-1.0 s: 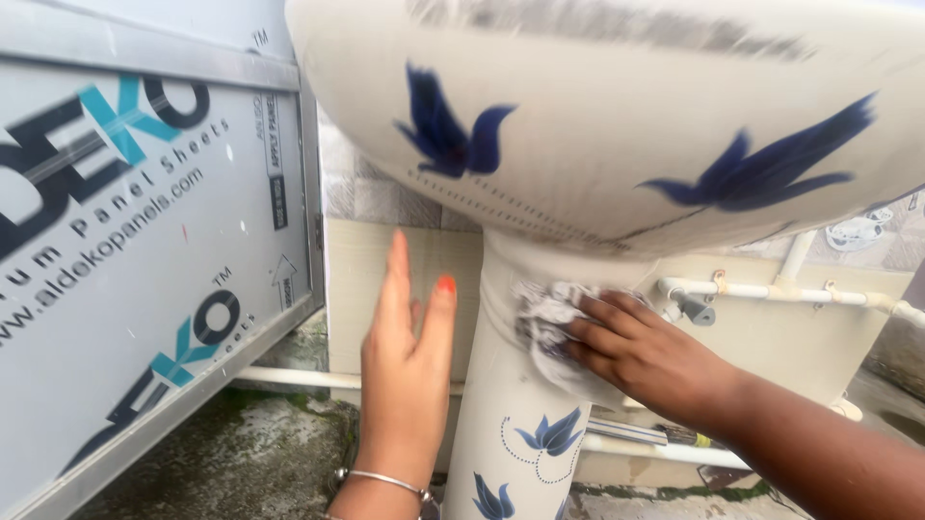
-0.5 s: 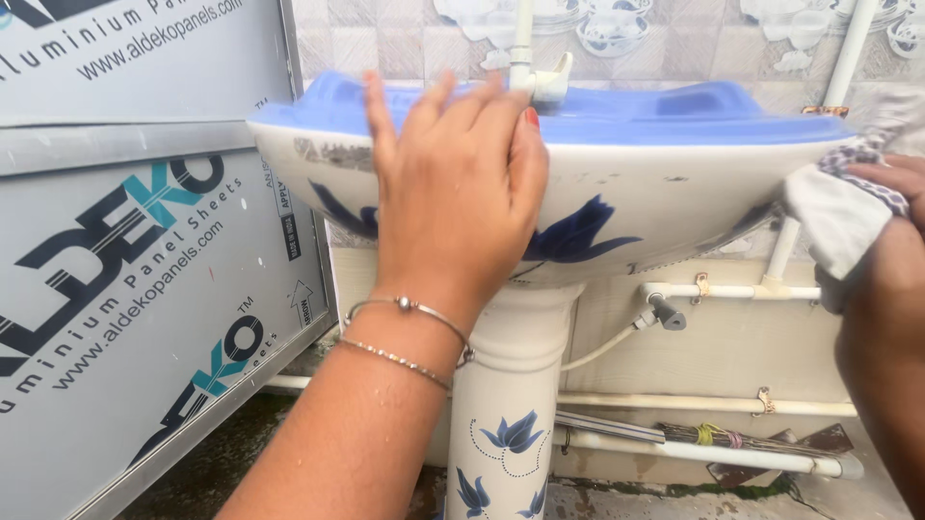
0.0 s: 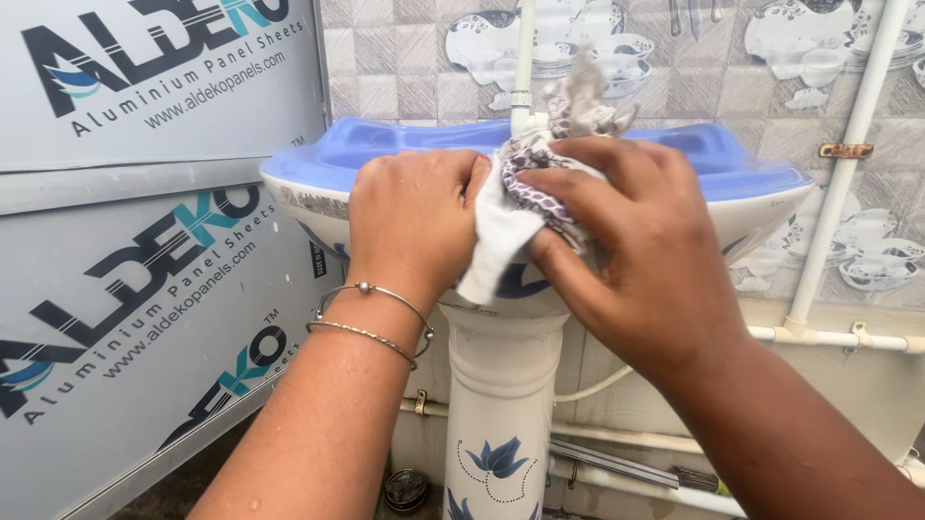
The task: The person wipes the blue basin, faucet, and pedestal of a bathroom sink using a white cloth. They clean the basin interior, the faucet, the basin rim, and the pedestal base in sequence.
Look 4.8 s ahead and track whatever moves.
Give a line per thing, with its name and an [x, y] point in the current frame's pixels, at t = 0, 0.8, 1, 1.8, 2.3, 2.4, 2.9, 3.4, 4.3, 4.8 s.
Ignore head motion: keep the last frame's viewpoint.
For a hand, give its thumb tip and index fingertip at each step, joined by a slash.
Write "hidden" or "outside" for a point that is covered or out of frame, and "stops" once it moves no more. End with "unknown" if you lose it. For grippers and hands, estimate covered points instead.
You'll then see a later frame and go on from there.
white patterned cloth: [538, 195] [507, 196] [550, 172] [510, 179] [535, 183] [456, 206] [508, 183] [589, 172] [650, 149] [709, 155]
left hand: [484, 160]/[477, 187] [465, 172]/[461, 197] [453, 177]/[453, 206] [437, 170]/[442, 204] [437, 151]/[431, 212] [439, 145]/[431, 217] [429, 175]/[430, 207] [423, 181]/[425, 213] [591, 172]/[560, 210] [595, 169]/[564, 197]
right hand: [564, 228]/[560, 182] [527, 207]/[520, 154] [574, 174]/[565, 133] [504, 213]/[521, 182] [543, 228]/[554, 199] [457, 249]/[477, 219] [520, 192]/[540, 137] [590, 173]/[595, 148] [637, 198]/[646, 167] [681, 194]/[705, 173]

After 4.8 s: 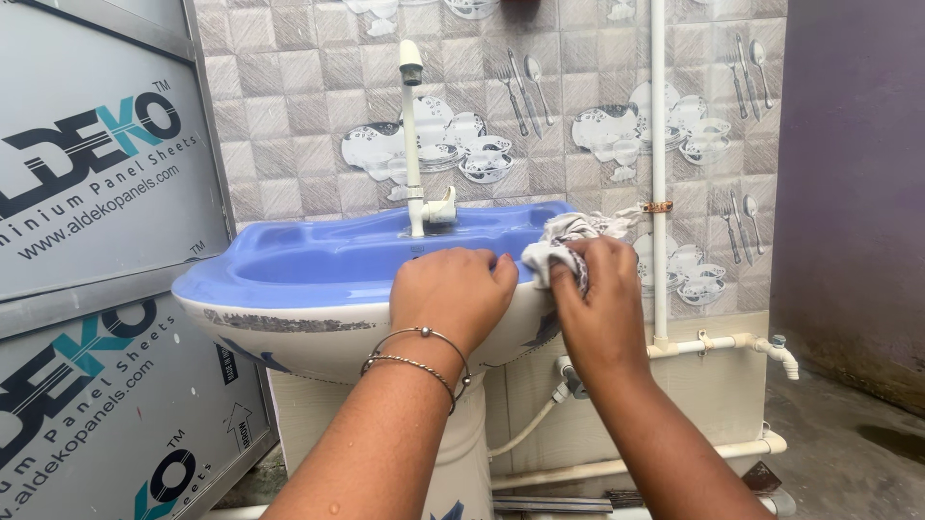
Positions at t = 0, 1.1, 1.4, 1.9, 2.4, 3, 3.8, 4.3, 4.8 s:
white patterned cloth: [572, 243] [605, 252] [617, 254] [580, 308] [571, 327] [228, 274] [192, 275] [215, 270] [214, 300]
left hand: [503, 259]/[485, 279] [506, 261]/[490, 282] [507, 262]/[489, 285] [502, 261]/[493, 285] [504, 255]/[500, 272] [245, 293]/[168, 224] [192, 281]/[201, 283] [213, 286]/[193, 283] [225, 320]/[207, 295]
right hand: [561, 269]/[573, 254] [588, 268]/[602, 250] [604, 260]/[632, 247] [535, 332]/[553, 310] [522, 356]/[533, 341] [337, 317]/[315, 245] [365, 292]/[378, 286] stops

